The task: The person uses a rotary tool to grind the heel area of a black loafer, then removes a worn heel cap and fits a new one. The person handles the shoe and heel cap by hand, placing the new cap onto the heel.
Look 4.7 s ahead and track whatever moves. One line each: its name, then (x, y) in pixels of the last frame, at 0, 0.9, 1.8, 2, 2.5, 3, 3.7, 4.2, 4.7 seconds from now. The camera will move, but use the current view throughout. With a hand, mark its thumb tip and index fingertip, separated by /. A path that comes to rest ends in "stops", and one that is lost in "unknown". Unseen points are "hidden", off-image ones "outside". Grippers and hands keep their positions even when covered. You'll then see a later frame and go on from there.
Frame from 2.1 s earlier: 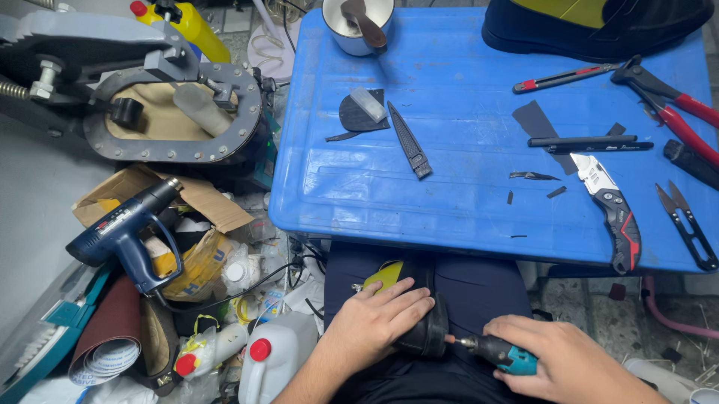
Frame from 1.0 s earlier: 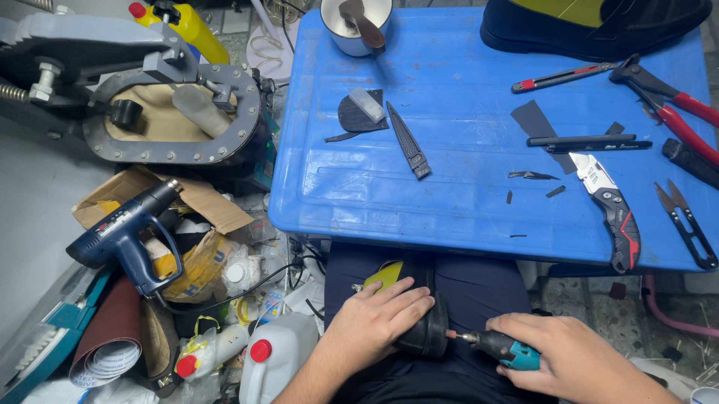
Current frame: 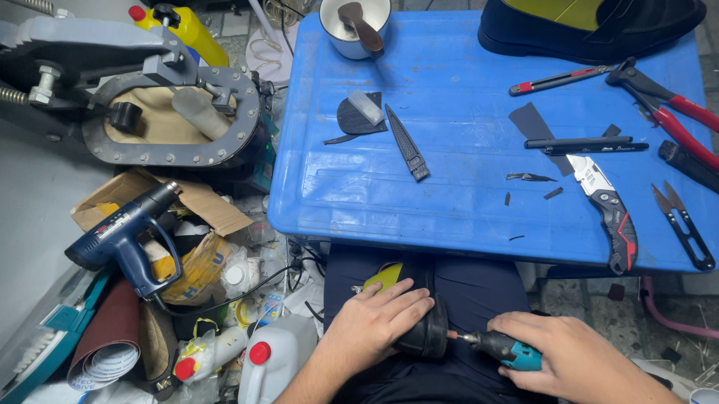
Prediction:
teal and black rotary tool: (509, 350) (508, 355) (508, 354) (508, 354) (508, 343) (507, 342) (508, 347) (510, 347) (540, 326)
left hand: (406, 329)/(428, 299) (411, 333)/(428, 299) (411, 333)/(428, 298) (413, 331)/(429, 298) (409, 332)/(430, 299) (406, 332)/(430, 299) (410, 332)/(430, 299) (412, 334)/(430, 298) (414, 346)/(419, 277)
right hand: (504, 377)/(493, 334) (505, 379)/(491, 336) (513, 379)/(493, 337) (508, 380)/(491, 337) (506, 370)/(495, 328) (507, 369)/(495, 325) (500, 370)/(487, 323) (500, 371)/(489, 325) (525, 354)/(513, 303)

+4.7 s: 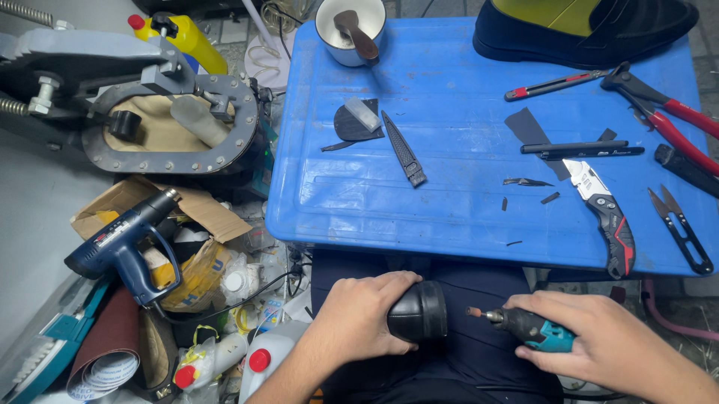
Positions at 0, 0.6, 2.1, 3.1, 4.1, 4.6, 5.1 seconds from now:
black loafer on a yellow last: (409, 313) (419, 318) (424, 314) stops
teal and black rotary tool: (536, 330) (532, 311) (523, 311) (523, 313) (524, 311) (529, 317) (529, 319)
left hand: (409, 352)/(414, 281) (436, 360)/(434, 280) (448, 351)/(434, 276) stops
right hand: (521, 359)/(509, 307) (519, 340)/(501, 289) (517, 339)/(496, 287) (519, 341)/(498, 290) (522, 340)/(499, 291) (531, 347)/(502, 296) (531, 346)/(501, 300)

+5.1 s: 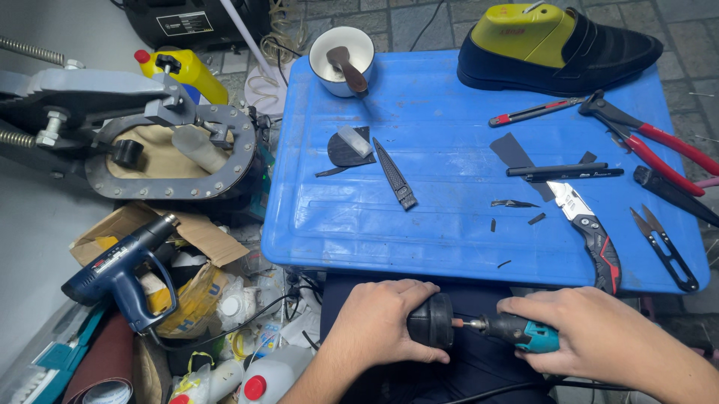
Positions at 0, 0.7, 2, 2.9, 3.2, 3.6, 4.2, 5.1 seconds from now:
black loafer on a yellow last: (422, 324) (424, 324) (422, 323) (418, 306) stops
teal and black rotary tool: (522, 332) (520, 339) (524, 334) (534, 280) (527, 282) (525, 290) (526, 285) (526, 300)
left hand: (444, 364)/(430, 289) (445, 365)/(430, 289) (426, 376)/(433, 289) (434, 324)/(430, 250) (434, 323)/(431, 258) (434, 325)/(431, 259) (434, 324)/(430, 258) (434, 324)/(428, 266)
right hand: (525, 360)/(495, 314) (525, 365)/(494, 319) (519, 362)/(496, 313) (522, 315)/(507, 268) (512, 312)/(499, 261) (520, 318)/(500, 272) (523, 319)/(503, 271) (516, 331)/(498, 281)

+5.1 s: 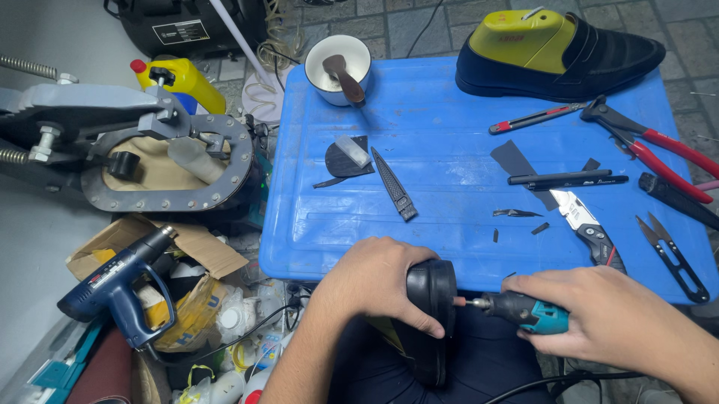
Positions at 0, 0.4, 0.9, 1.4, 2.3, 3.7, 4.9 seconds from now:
black loafer on a yellow last: (420, 321) (420, 319) (419, 319) (408, 311) (412, 316) (412, 321) (413, 324)
teal and black rotary tool: (530, 312) (530, 307) (531, 307) (545, 306) (521, 286) (544, 312) (527, 318)
left hand: (436, 340)/(429, 278) (436, 340)/(428, 272) (437, 338)/(428, 274) (412, 302)/(368, 252) (421, 305)/(389, 257) (416, 236)/(390, 250) (419, 250)/(392, 261)
right hand: (520, 344)/(501, 291) (523, 341)/(507, 289) (523, 341)/(505, 286) (525, 334)/(512, 274) (513, 318)/(495, 263) (518, 338)/(519, 286) (514, 342)/(503, 291)

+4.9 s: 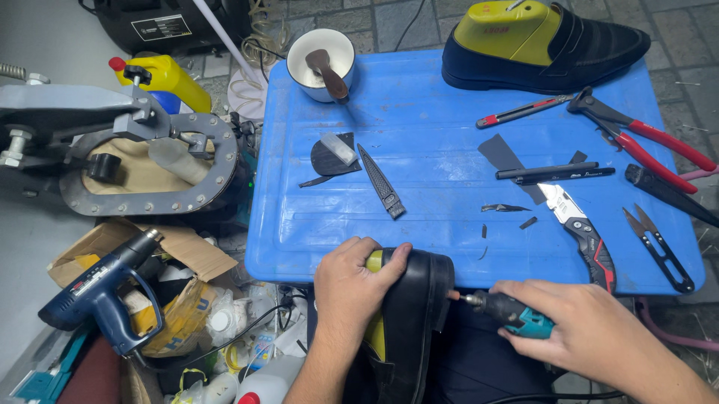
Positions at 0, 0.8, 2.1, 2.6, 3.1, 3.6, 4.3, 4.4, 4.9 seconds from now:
teal and black rotary tool: (518, 315) (521, 310) (524, 320) (519, 313) (519, 320) (516, 323) (507, 345) (513, 339) (508, 351)
right hand: (506, 340)/(495, 289) (510, 336)/(502, 287) (510, 345)/(498, 294) (502, 337)/(496, 289) (504, 346)/(498, 297) (499, 346)/(491, 295) (503, 371)/(490, 323) (507, 365)/(497, 318) (512, 377)/(491, 328)

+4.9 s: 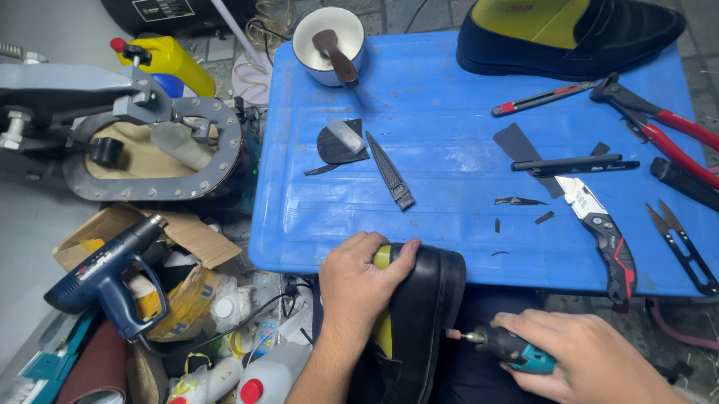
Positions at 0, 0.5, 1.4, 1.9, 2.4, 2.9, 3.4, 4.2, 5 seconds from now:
teal and black rotary tool: (518, 349) (525, 339) (534, 320) (534, 314) (531, 319) (532, 297) (533, 300) (533, 304) (529, 323)
right hand: (521, 376)/(500, 326) (516, 364)/(507, 311) (522, 345)/(515, 297) (521, 341)/(516, 291) (515, 341)/(509, 292) (514, 325)/(510, 271) (518, 328)/(507, 274) (521, 336)/(513, 284) (517, 350)/(507, 302)

